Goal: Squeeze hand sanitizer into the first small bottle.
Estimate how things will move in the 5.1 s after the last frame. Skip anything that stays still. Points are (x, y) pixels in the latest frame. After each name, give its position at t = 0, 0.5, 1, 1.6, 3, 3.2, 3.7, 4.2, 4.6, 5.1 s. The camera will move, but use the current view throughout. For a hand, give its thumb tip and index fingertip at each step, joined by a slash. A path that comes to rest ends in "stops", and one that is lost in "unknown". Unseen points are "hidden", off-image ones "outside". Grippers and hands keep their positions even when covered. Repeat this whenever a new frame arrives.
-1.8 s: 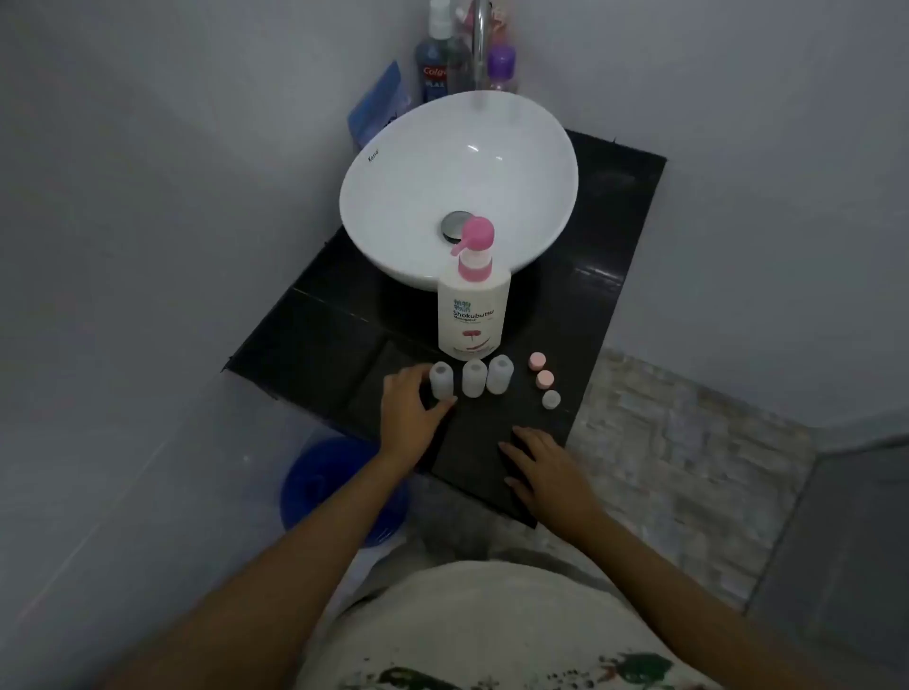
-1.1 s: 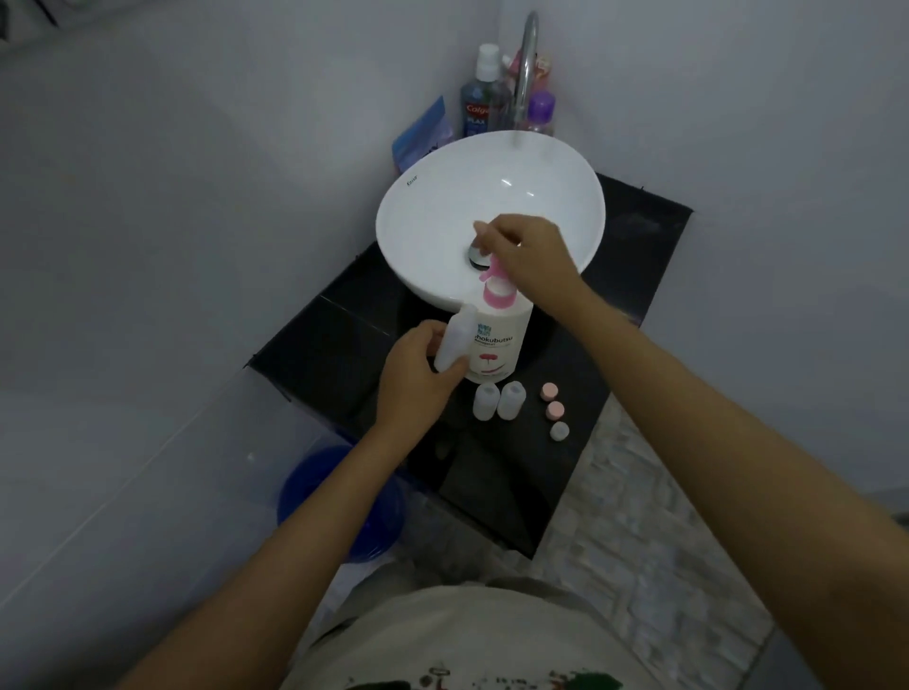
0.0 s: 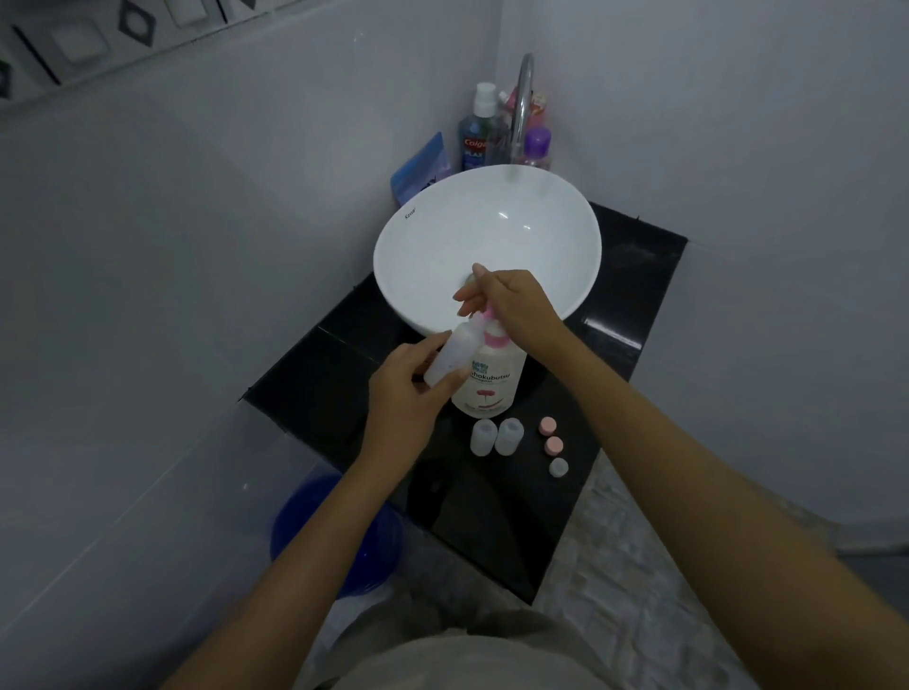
small translucent plastic bottle: (454, 353) (450, 343) (452, 346) (452, 340) (448, 339) (449, 334) (446, 336) (445, 332) stops
left hand: (465, 366)/(452, 329) (457, 365)/(446, 328) (456, 370)/(445, 331) (457, 365)/(445, 323) (450, 368)/(443, 327) (450, 366)/(444, 324) (449, 368)/(444, 326) (448, 365)/(446, 325) stops
right hand: (477, 266)/(456, 299) (470, 276)/(452, 307) (467, 282)/(451, 312) (474, 263)/(451, 295) (477, 285)/(453, 309) (474, 274)/(450, 300) stops

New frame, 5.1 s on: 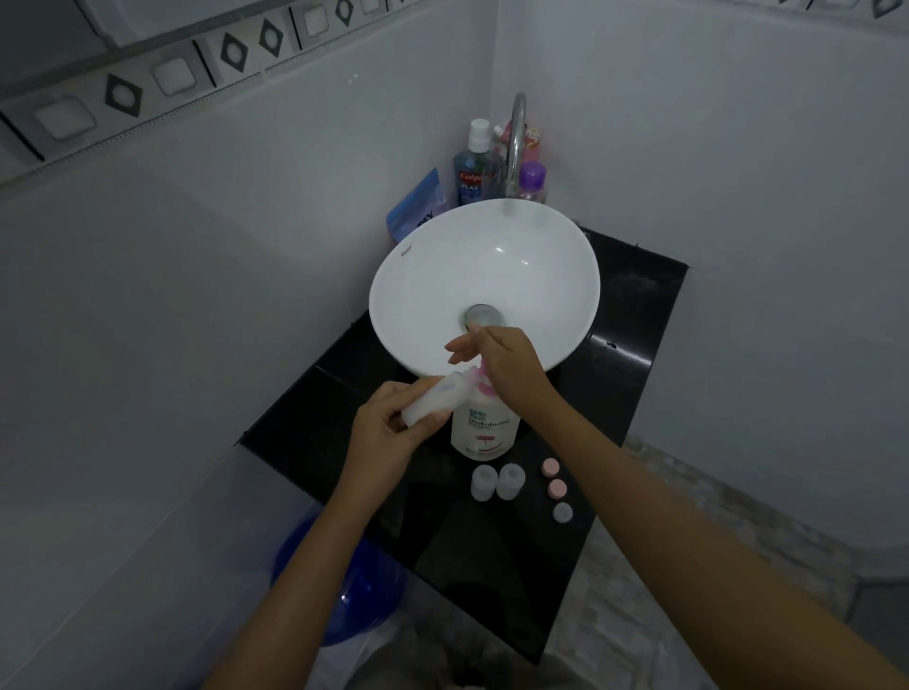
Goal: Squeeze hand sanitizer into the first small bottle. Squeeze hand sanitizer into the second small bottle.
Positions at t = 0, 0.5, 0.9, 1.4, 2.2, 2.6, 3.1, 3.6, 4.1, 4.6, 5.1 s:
small translucent plastic bottle: (436, 398) (441, 402) (435, 395) (430, 434) (451, 486) stops
small translucent plastic bottle: (483, 482) (483, 482) (483, 482) (483, 482) (483, 482) (483, 485) (465, 442) (434, 401) (438, 397) stops
left hand: (441, 414)/(438, 372) (448, 419)/(439, 366) (440, 409)/(433, 365) (444, 449)/(433, 412) (460, 502)/(455, 468) (495, 498)/(478, 455) (477, 453)/(464, 424) (458, 401)/(445, 360) (462, 398)/(453, 367) stops

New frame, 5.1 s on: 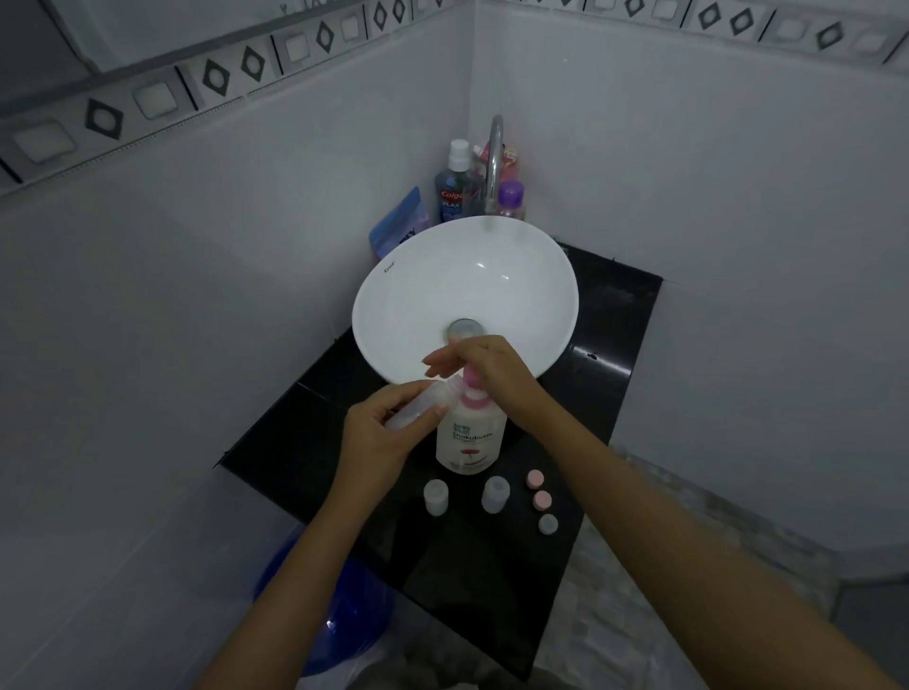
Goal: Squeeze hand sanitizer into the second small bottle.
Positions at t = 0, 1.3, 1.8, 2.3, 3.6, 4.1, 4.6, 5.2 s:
small translucent plastic bottle: (422, 405) (422, 399) (420, 399) (421, 400) (421, 405) (426, 408) (436, 444) (465, 493)
left hand: (443, 407)/(438, 378) (444, 397)/(438, 369) (442, 399)/(437, 370) (442, 399)/(437, 371) (444, 403)/(437, 376) (446, 409)/(429, 371) (449, 447)/(434, 419) (475, 496)/(466, 465)

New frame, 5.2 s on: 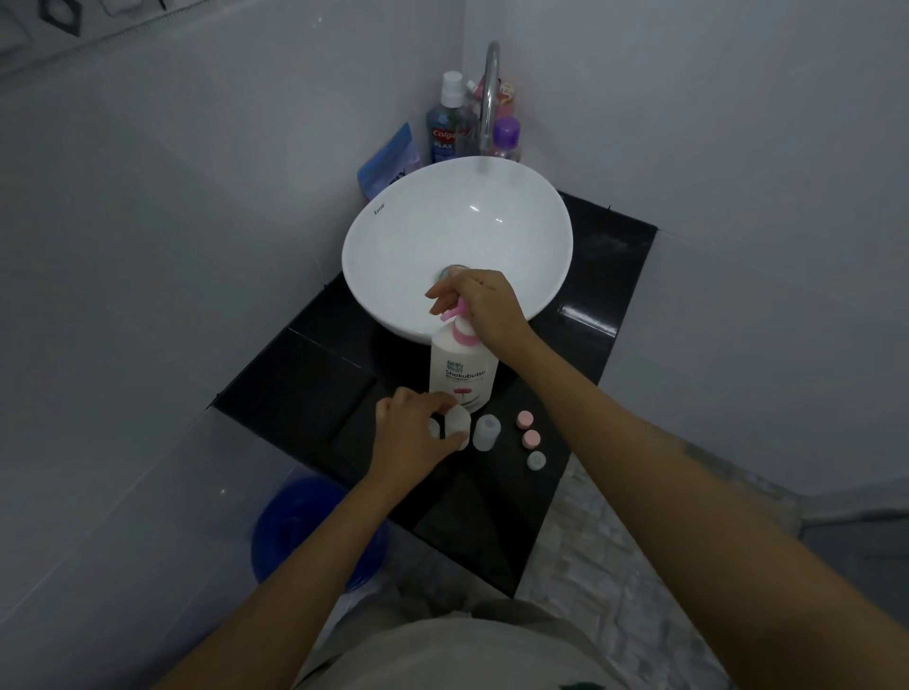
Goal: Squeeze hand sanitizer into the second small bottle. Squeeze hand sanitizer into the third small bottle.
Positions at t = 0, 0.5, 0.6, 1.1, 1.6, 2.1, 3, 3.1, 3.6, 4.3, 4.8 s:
small translucent plastic bottle: (486, 432) (486, 432) (486, 432) (486, 430) (474, 406) (426, 345) (417, 340) stops
left hand: (466, 431)/(458, 403) (461, 439)/(457, 413) (461, 439)/(456, 411) (496, 440)/(476, 415) (488, 417)/(469, 391) (445, 351)/(435, 320) (439, 347)/(426, 319) stops

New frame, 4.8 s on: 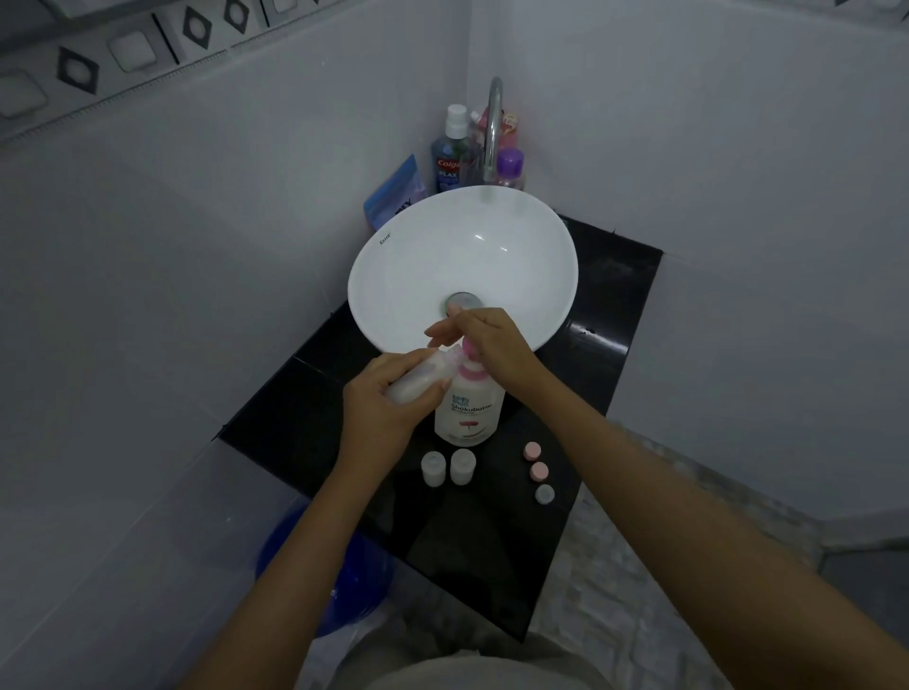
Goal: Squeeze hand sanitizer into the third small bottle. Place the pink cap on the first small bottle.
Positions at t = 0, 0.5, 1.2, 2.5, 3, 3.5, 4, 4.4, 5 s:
small translucent plastic bottle: (423, 377) (422, 376) (420, 370) (417, 368) (403, 373) (402, 372) (409, 458) (415, 472) (426, 477)
small pink bottle cap: (531, 451) (531, 451) (531, 451) (531, 451) (531, 451) (531, 451) (531, 451) (521, 453) (502, 458)
left hand: (443, 383)/(430, 349) (443, 381)/(431, 349) (442, 372)/(432, 341) (440, 374)/(431, 342) (423, 381)/(415, 345) (419, 380)/(411, 341) (424, 468)/(418, 427) (426, 481)/(420, 450) (439, 484)/(437, 452)
right hand: (453, 305)/(429, 332) (453, 309)/(431, 335) (459, 303)/(433, 327) (463, 297)/(435, 323) (461, 298)/(435, 321) (464, 283)/(445, 302) (527, 412)/(529, 424) (522, 448)/(538, 440) (508, 465)/(498, 443)

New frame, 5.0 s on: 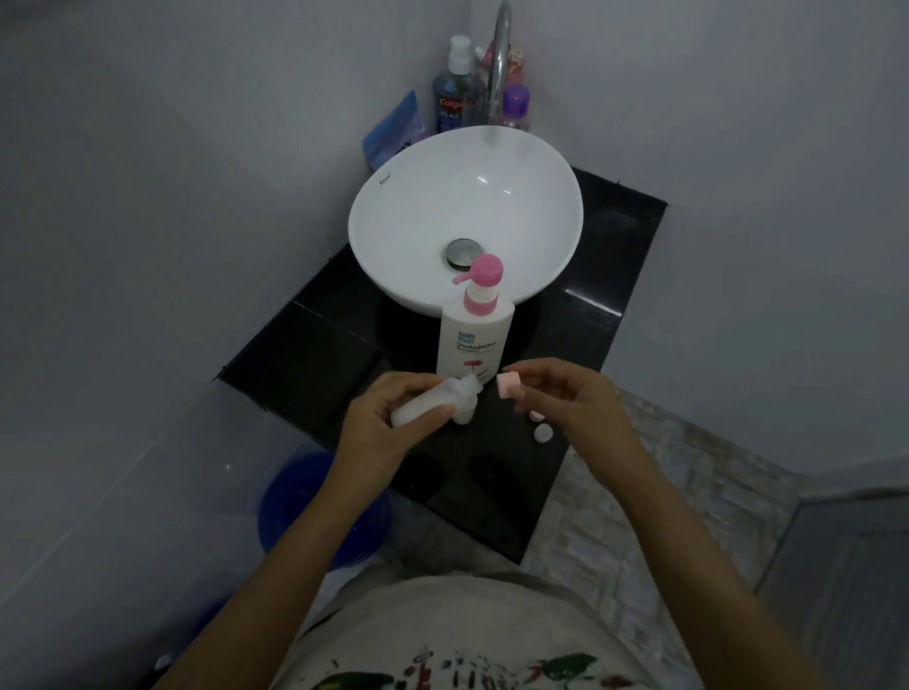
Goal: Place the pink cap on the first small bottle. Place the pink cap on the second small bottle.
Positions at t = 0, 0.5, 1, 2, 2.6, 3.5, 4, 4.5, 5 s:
small translucent plastic bottle: (463, 415) (463, 415) (463, 415) (463, 415) (463, 415) (463, 415) (465, 404) (461, 400) (432, 403)
small translucent plastic bottle: (433, 403) (457, 420) (448, 423) (457, 429) (462, 444) (496, 411) stops
small pink bottle cap: (508, 384) (511, 408) (504, 416) (512, 424) (514, 437) (501, 396) stops
left hand: (446, 409)/(443, 380) (476, 431)/(478, 395) (466, 436)/(466, 398) (474, 441)/(476, 402) (480, 460)/(482, 421) (474, 417)/(456, 375) (473, 414)/(463, 390) (469, 407)/(454, 385) (431, 412)/(425, 378)
right hand: (515, 391)/(504, 371) (518, 416)/(509, 392) (503, 410)/(502, 412) (518, 403)/(509, 423) (512, 432)/(505, 431) (499, 396)/(501, 388) (492, 401)/(498, 377) (533, 405)/(545, 381) (539, 402)/(546, 403)

